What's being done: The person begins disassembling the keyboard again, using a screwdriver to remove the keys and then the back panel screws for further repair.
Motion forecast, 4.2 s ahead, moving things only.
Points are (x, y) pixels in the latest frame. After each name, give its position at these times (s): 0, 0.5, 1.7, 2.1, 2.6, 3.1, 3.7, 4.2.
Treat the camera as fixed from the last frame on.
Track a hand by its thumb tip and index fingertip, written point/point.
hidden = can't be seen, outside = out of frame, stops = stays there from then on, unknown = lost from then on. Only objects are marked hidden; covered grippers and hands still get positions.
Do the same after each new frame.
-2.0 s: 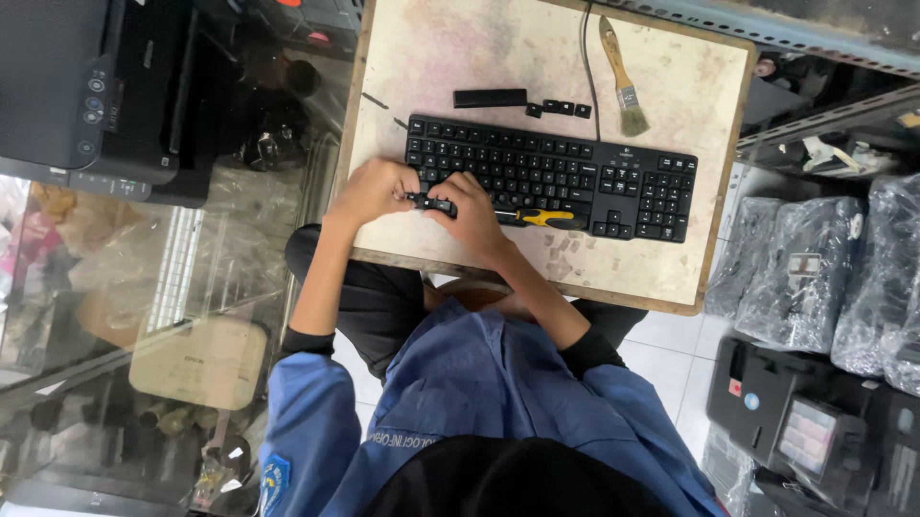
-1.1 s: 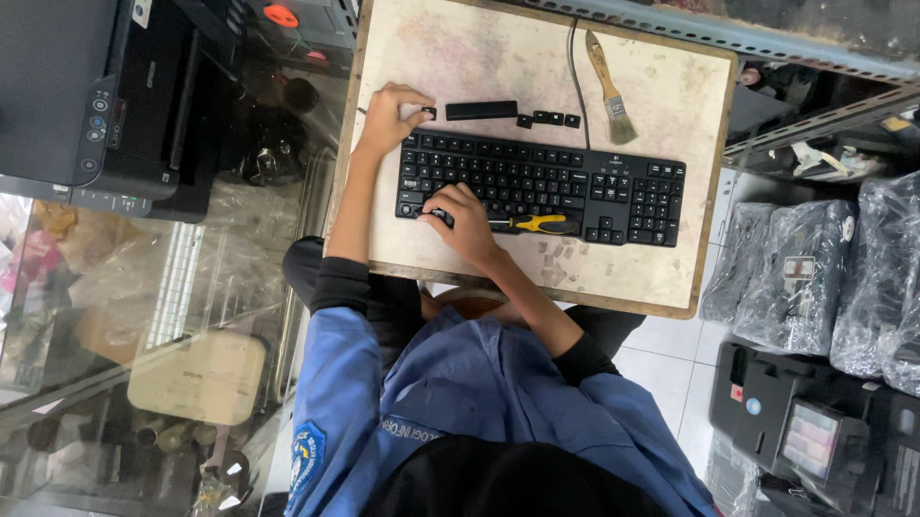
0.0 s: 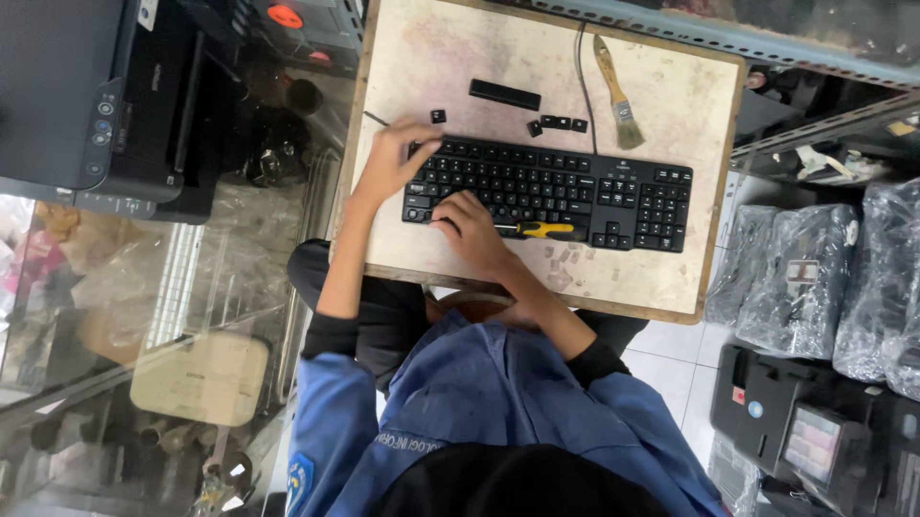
wooden-handled paintbrush: (618, 98) (618, 98) (700, 145) (719, 141) (717, 146) (649, 138) (663, 142) (696, 148)
yellow and black screwdriver: (529, 228) (529, 228) (543, 213) (546, 52) (534, 71) stops
left hand: (438, 143)/(447, 135) (383, 163)/(393, 147) (546, 221)/(545, 206) (549, 61)/(543, 45) (529, 55)/(518, 32) (446, 171)/(422, 150) (445, 170)/(431, 156) (442, 164)/(431, 150)
right hand: (432, 218)/(434, 220) (451, 121)/(458, 125) (689, 158)/(708, 149) (698, 157)/(696, 154) (687, 156)/(690, 155) (646, 147)/(659, 148) (654, 154)/(658, 163) (681, 156)/(678, 152)

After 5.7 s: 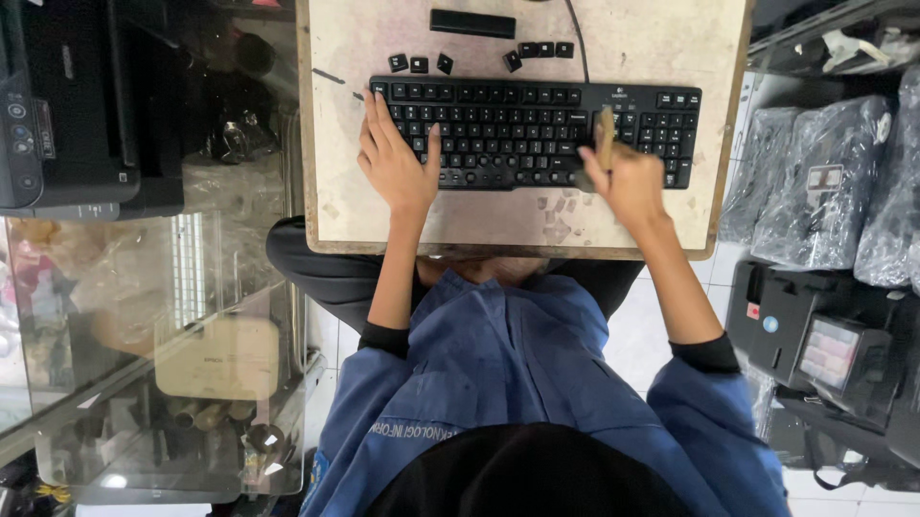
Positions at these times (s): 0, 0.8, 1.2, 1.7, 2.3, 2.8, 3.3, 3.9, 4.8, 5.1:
wooden-handled paintbrush: (604, 144) (623, 172) (562, 181) (607, 170) (568, 173) (431, 151) (392, 146) (396, 152) (510, 195) (622, 188)
left hand: (435, 124)/(378, 97) (433, 122)/(376, 97) (433, 123)/(377, 100) (425, 188)/(360, 109) (428, 193)/(357, 104) (425, 185)/(341, 111) (412, 179)/(327, 108) (419, 183)/(341, 111) (417, 141)/(377, 122) (413, 139)/(375, 121)
right hand: (586, 152)/(596, 146) (588, 169)/(584, 196) (530, 175)/(526, 176) (566, 169)/(563, 175) (532, 175)/(531, 163) (401, 164)/(412, 170) (384, 173)/(408, 177) (406, 175)/(417, 170) (487, 181)/(493, 180) (593, 184)/(598, 183)

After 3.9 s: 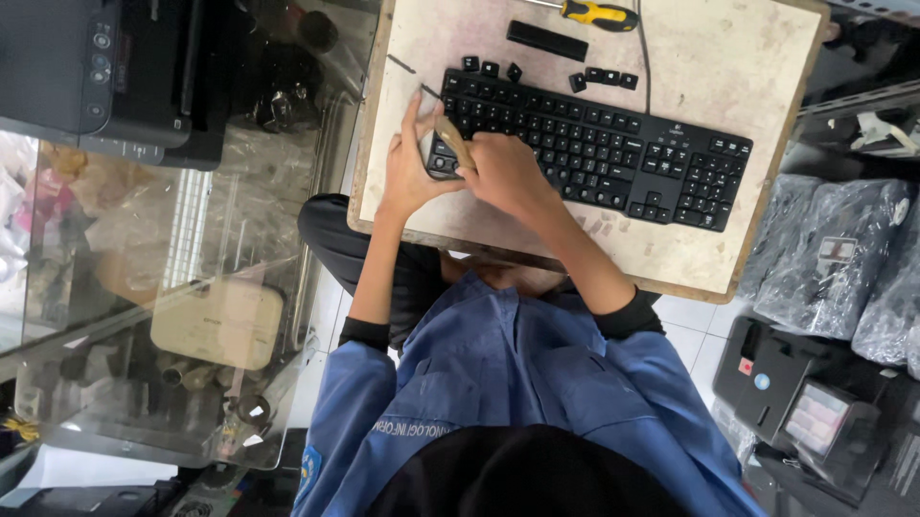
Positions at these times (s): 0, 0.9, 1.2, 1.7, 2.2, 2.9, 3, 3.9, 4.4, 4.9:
wooden-handled paintbrush: (456, 146) (558, 207) (668, 219) (647, 192) (638, 180) (674, 193) (689, 195) (694, 212) (612, 228) (724, 65)
left hand: (471, 181)/(416, 97) (477, 140)/(443, 115) (474, 137)/(443, 113) (470, 134)/(440, 105) (471, 135)/(443, 108) (478, 135)/(447, 114) (478, 136)/(447, 115) (476, 136)/(444, 113) stops
right hand: (461, 170)/(471, 167) (538, 190)/(543, 191) (641, 210)/(645, 211) (622, 195)/(608, 190) (628, 193)/(613, 185) (633, 190)/(640, 204) (644, 191)/(649, 204) (648, 202)/(646, 212) (582, 210)/(581, 221) (717, 81)/(729, 50)

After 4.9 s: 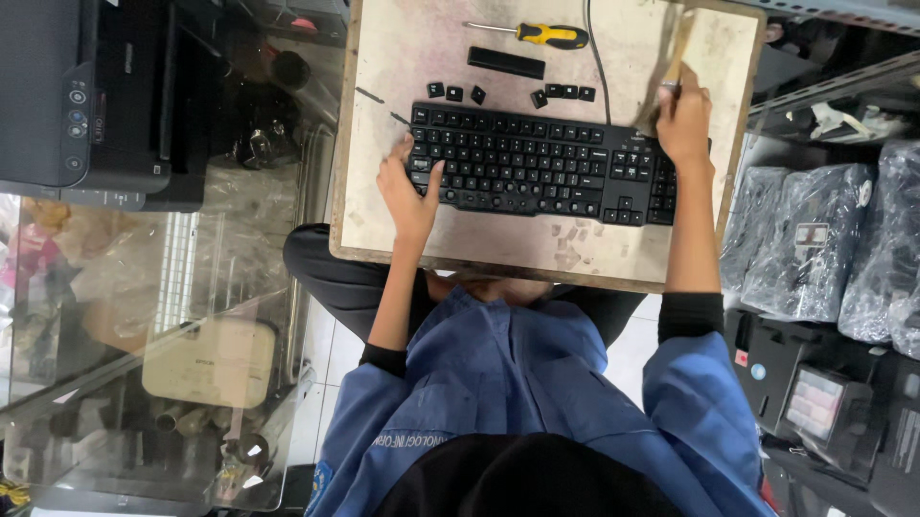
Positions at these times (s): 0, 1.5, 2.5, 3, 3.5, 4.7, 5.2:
wooden-handled paintbrush: (671, 75) (652, 74) (712, 82) (607, 172) (574, 190) (590, 201) (673, 165)
small black keycap: (586, 93) (547, 183) (521, 161) (519, 165) (527, 163) (535, 171) (533, 174)
left hand: (441, 162)/(414, 143) (557, 195)/(559, 173) (509, 162)/(523, 150) (515, 164)/(526, 147) (525, 163)/(530, 149) (535, 171)/(535, 157) (532, 179)/(532, 165)
right hand: (668, 90)/(675, 60) (545, 193)/(550, 180) (690, 99)/(681, 95) (538, 159)/(550, 160) (537, 157)/(542, 158) (561, 165)/(565, 161) (680, 154)/(687, 144)

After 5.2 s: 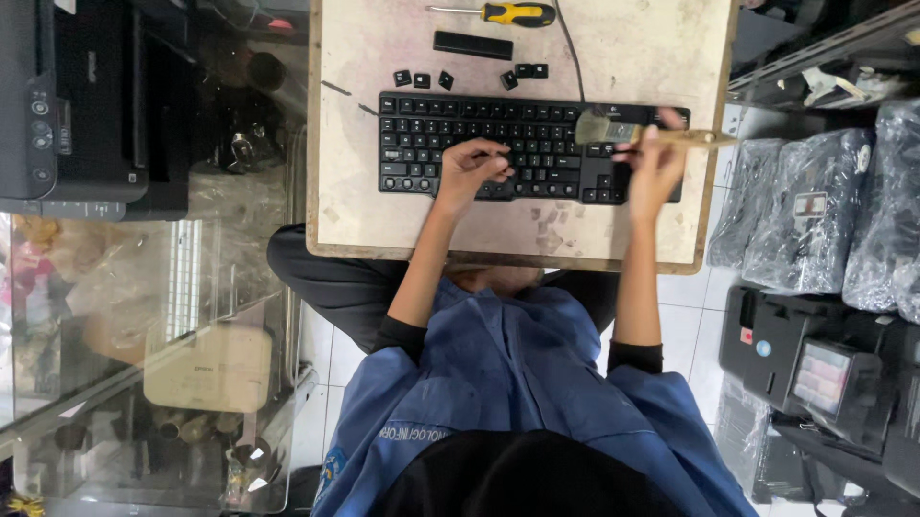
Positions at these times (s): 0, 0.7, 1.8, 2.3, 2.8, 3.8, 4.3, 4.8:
wooden-handled paintbrush: (650, 135) (619, 139) (690, 141) (709, 128) (737, 105) (651, 186) (651, 95) (739, 120)
right hand: (655, 123)/(663, 112) (639, 138)/(626, 135) (675, 144)/(670, 139) (704, 122)/(697, 126) (731, 113)/(713, 103) (643, 197)/(635, 189) (637, 80)/(633, 82) (740, 118)/(733, 110)

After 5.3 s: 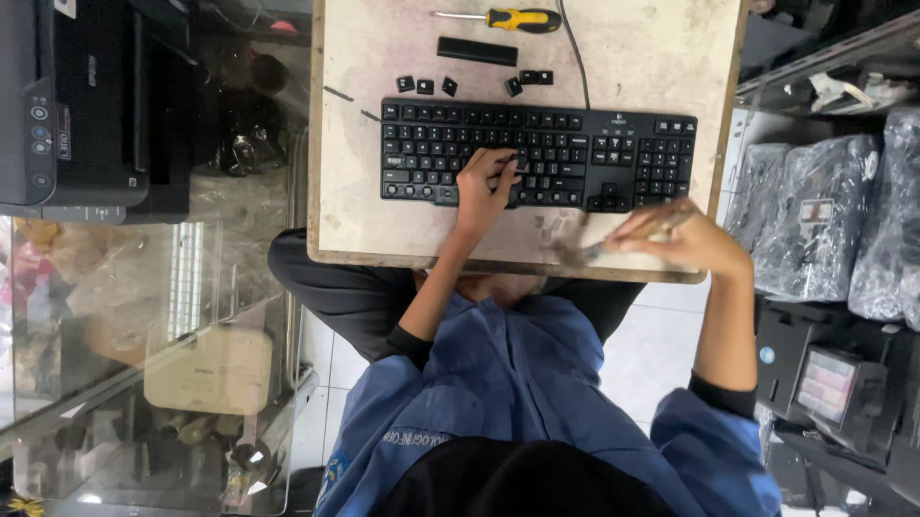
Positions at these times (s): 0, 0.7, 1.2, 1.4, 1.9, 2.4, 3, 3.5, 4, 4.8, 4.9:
wooden-handled paintbrush: (625, 237) (612, 94) stops
small black keycap: (520, 165) (521, 167) (560, 171) (586, 190) (569, 200) (562, 199) (531, 186) (532, 180) (562, 196) stops
left hand: (511, 163)/(516, 152) (511, 162)/(516, 159) (509, 164)/(511, 148) (510, 166)/(515, 152) (511, 167)/(515, 154) (512, 168)/(518, 157) (526, 187)/(526, 186) (522, 179)/(517, 181) (511, 164)/(518, 164) stops
right hand: (614, 247)/(611, 247) (542, 162)/(544, 153) (560, 176)/(560, 162) (586, 196)/(583, 186) (560, 208)/(577, 200) (554, 203)/(568, 197) (523, 191)/(533, 184) (534, 184)/(538, 176) (578, 205)/(576, 202) stops

